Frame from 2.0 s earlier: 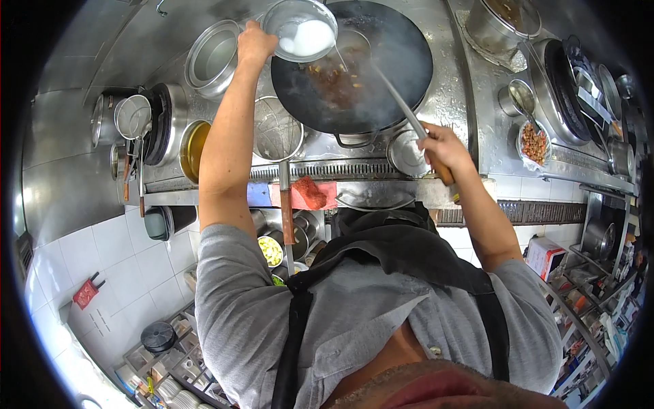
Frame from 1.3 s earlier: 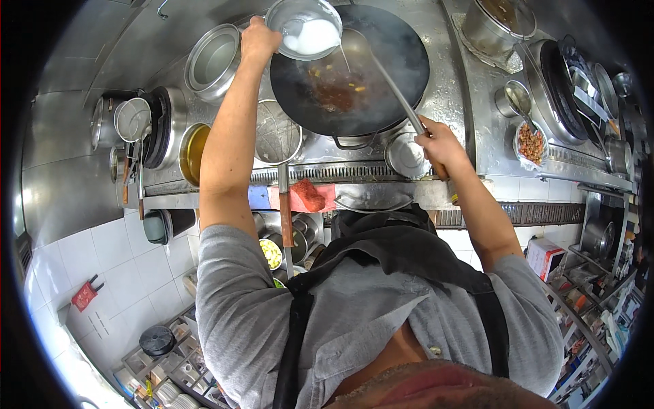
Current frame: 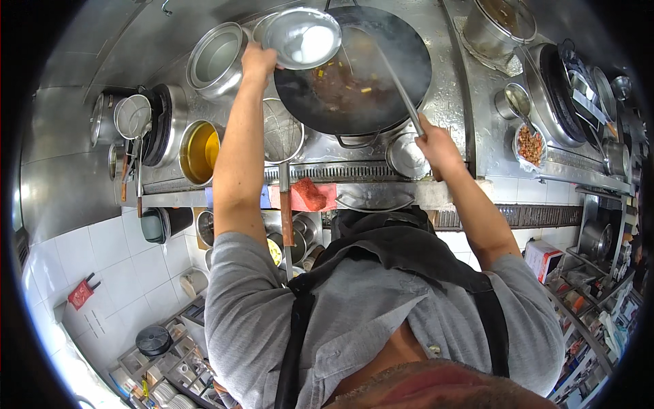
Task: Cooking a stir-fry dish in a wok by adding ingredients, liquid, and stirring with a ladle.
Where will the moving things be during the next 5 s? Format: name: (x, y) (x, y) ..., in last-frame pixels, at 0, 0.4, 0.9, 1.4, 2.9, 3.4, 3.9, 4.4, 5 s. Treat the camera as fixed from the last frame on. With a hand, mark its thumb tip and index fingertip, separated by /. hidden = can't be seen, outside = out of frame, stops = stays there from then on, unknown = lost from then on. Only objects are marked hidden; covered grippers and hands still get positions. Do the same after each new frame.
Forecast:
steel bowl of white starch slurry: (301, 38) (266, 98) (276, 142) stops
long steel ladle with wooden handle: (399, 86) (394, 83) (388, 97) (452, 107) (426, 82) (397, 116) (450, 108) (394, 94) (431, 129)
crumpled red cloth: (309, 193) (309, 193) (309, 193) (313, 192) (342, 141) (337, 138) (336, 139) (337, 137) (348, 143)
left hand: (273, 51)/(265, 46) (255, 121)/(250, 115) (270, 160)/(265, 157) (311, 179)/(299, 179) (353, 128)/(348, 126) stops
right hand: (420, 141)/(422, 117) (415, 145)/(419, 121) (410, 146)/(412, 121) (501, 151)/(493, 128) (454, 123)/(455, 104) (437, 158)/(435, 136) (486, 149)/(484, 128) (423, 133)/(425, 118) (473, 170)/(470, 147)

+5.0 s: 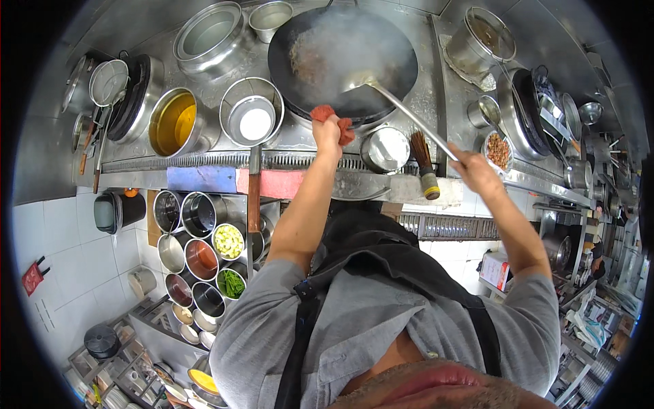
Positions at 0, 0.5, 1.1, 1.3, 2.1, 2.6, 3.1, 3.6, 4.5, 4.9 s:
steel bowl of white starch slurry: (252, 120) (252, 120) (252, 120) (252, 120) (252, 120) (252, 120) (252, 120) (256, 116) (241, 81) (281, 33)
long steel ladle with wooden handle: (414, 120) (418, 79) (389, 99) (392, 77) (380, 104) (412, 65) (368, 102) (409, 78) (378, 97) (380, 92)
crumpled red cloth: (333, 123) (328, 119) (309, 132) (282, 172) (286, 178) stops
left hand: (335, 113)/(332, 107) (331, 111)/(327, 104) (311, 115)/(309, 119) (290, 167)/(273, 161) (276, 173)/(258, 162) (279, 188)/(273, 183) (288, 221)/(286, 224) (250, 134)/(250, 136) (216, 106)/(210, 104) (250, 44)/(242, 37)
right hand: (451, 159)/(449, 139) (440, 115)/(441, 99) (420, 144)/(420, 125) (411, 114)/(414, 98) (404, 137)/(395, 125) (434, 114)/(433, 88) (387, 120)/(380, 117) (429, 136)/(430, 111) (397, 137)/(395, 116) (399, 128)/(393, 111)

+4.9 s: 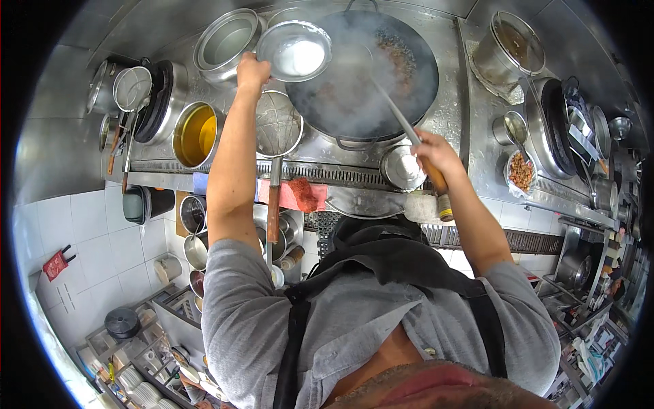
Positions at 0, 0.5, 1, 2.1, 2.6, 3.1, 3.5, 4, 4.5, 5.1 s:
steel bowl of white starch slurry: (293, 51) (310, 35) (317, 35) (326, 28) (316, 34) (271, 99) (275, 134) stops
long steel ladle with wooden handle: (396, 112) (404, 94) (401, 112) (406, 104) (399, 112) (402, 98) (411, 87) (417, 121) (453, 103) (417, 87)
left hand: (263, 63)/(256, 55) (279, 41)/(268, 30) (285, 36)/(274, 26) (295, 27)/(284, 18) (287, 42)/(273, 35) (257, 121)/(253, 118) (266, 153)/(263, 148) (291, 181)/(292, 179) (406, 228)/(407, 216) (402, 195)/(400, 199)
right hand: (414, 152)/(410, 131) (415, 146)/(416, 121) (419, 152)/(419, 126) (422, 146)/(420, 126) (417, 156)/(418, 133) (416, 143)/(417, 120) (444, 137)/(437, 109) (453, 161)/(449, 141) (490, 142)/(486, 121) (443, 125)/(441, 105)

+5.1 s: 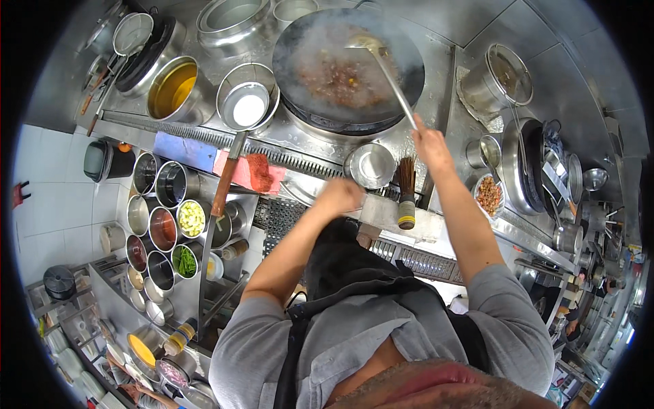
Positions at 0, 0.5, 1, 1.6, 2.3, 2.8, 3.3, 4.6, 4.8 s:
long steel ladle with wooden handle: (395, 89) (416, 131) (414, 92) (401, 122) (411, 132) (408, 105) (376, 98) (406, 219) (406, 227)
large black wok: (348, 67) (348, 67) (348, 67) (348, 67) (348, 67) (348, 67) (346, 69) (337, 88) (349, 90)
crumpled red cloth: (260, 173) (260, 173) (260, 173) (260, 173) (260, 173) (263, 170) (309, 128) (271, 145) (276, 144)
small deep steel bowl: (371, 166) (375, 174) (380, 179) (386, 184) (389, 172) stops
left hand: (358, 196)/(356, 200) (356, 153)/(350, 158) (398, 150)/(393, 147) (399, 163)/(393, 158) (329, 175)/(326, 159) (267, 171)/(256, 162) (310, 109)/(318, 122) (283, 144)/(280, 128) (288, 144)/(288, 128)
right hand: (414, 131)/(416, 112) (454, 173)/(452, 150) (434, 128)/(433, 111) (429, 160)/(425, 139) (443, 173)/(440, 150) (422, 154)/(428, 133) (396, 146)/(399, 124) (387, 262)/(393, 243) (388, 263)/(391, 246)

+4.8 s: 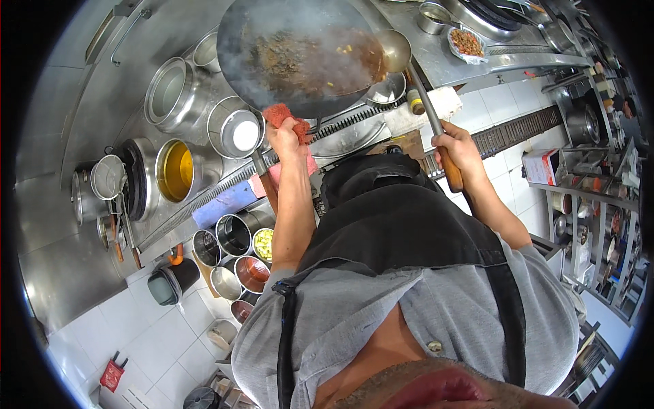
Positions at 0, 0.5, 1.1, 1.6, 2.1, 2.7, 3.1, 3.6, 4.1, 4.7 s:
long steel ladle with wooden handle: (425, 100) (433, 105) (437, 111) (442, 114) (382, 63) (362, 28) (367, 55) (407, 66) (434, 104) (423, 98)
large black wok: (301, 51) (311, 42) (320, 43) (318, 50) (308, 43) (308, 37) (307, 36) (307, 39) (308, 48) (310, 48)
crumpled red cloth: (285, 121) (290, 111) (299, 110) (307, 112) (289, 110) (284, 110) (280, 106) (277, 107) (283, 108) (284, 107)
left hand: (294, 118)/(285, 109) (300, 108)/(288, 102) (310, 108)/(295, 102) (315, 111)/(295, 103) (299, 107)/(281, 104) (290, 113)/(283, 107) (287, 108)/(274, 100) (284, 110)/(273, 101) (291, 111)/(278, 105) (290, 110)/(277, 106)
right hand: (436, 136)/(429, 125) (443, 139)/(436, 130) (450, 144)/(442, 131) (457, 152)/(452, 134) (436, 114)/(424, 87) (415, 77)/(407, 53) (420, 99)/(413, 75) (453, 107)/(445, 86) (478, 146)/(471, 124) (465, 134)/(457, 115)

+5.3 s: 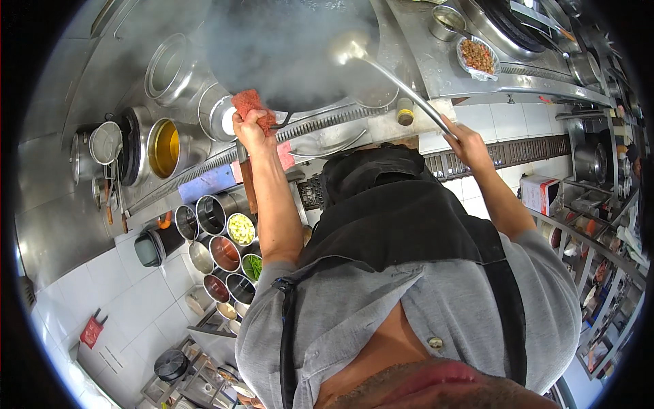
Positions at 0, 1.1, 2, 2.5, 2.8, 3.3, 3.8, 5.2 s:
steel bowl of white starch slurry: (227, 119) (227, 119) (235, 119) (215, 160) (250, 220) (324, 316) (345, 363) hidden
long steel ladle with wooden handle: (409, 91) (235, 7) (190, 48) outside outside (299, 51) (307, 51) (307, 51)
large black wok: (292, 41) (279, 37) stops
crumpled red cloth: (252, 108) (274, 134) (269, 155) stops
left hand: (261, 108)/(252, 102) (287, 126)/(278, 128) (235, 139)/(230, 140) (219, 184)/(214, 185) (257, 243)/(251, 243) (338, 318)/(337, 321) (359, 357)/(361, 358) (359, 104)/(355, 103)
right hand: (449, 136)/(446, 115) (245, 6)/(242, 4) (179, 54)/(182, 55) outside (363, 4)/(361, 2) (316, 105)/(304, 101) outside (402, 83)/(404, 82)

